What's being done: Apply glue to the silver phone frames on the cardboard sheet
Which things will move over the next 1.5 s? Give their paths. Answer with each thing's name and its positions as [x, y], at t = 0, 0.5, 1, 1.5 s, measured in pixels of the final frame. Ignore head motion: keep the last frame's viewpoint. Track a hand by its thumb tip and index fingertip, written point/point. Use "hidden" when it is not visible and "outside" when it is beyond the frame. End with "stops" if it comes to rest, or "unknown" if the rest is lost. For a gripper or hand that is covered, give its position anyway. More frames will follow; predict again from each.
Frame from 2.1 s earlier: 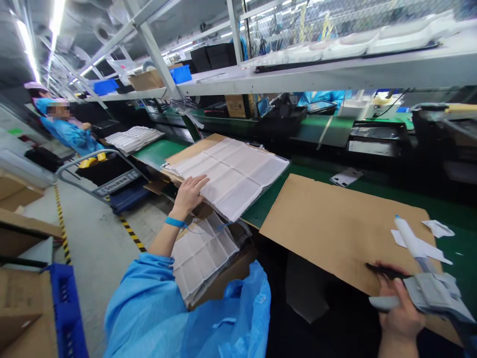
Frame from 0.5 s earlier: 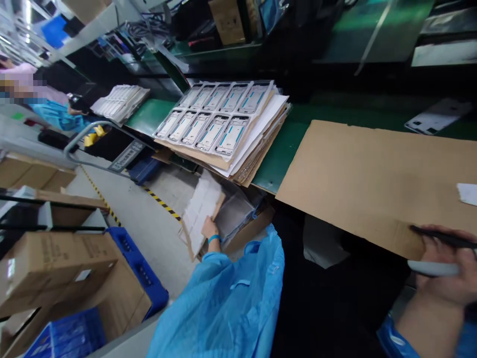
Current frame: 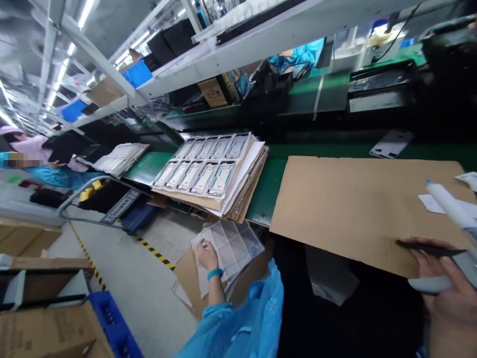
grey glue gun with white cartridge: [464, 249] outside outside outside
empty white gridded tray with cardboard backing: [226, 253] [240, 251] stops
left hand: [221, 235]/[216, 230] [226, 181]/[218, 176] [228, 179]/[216, 172] [234, 173]/[224, 169]
right hand: [438, 261]/[430, 246] [434, 258]/[424, 245] [448, 265]/[433, 243] [438, 258]/[428, 240]

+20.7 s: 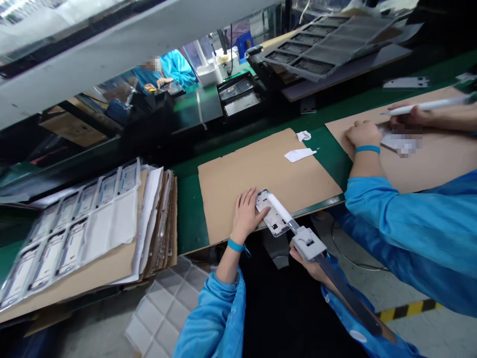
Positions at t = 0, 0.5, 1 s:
silver phone frame: [273, 214] [271, 213] [239, 163]
left hand: [267, 206]/[259, 191] [267, 218]/[269, 205] [251, 202]/[246, 191]

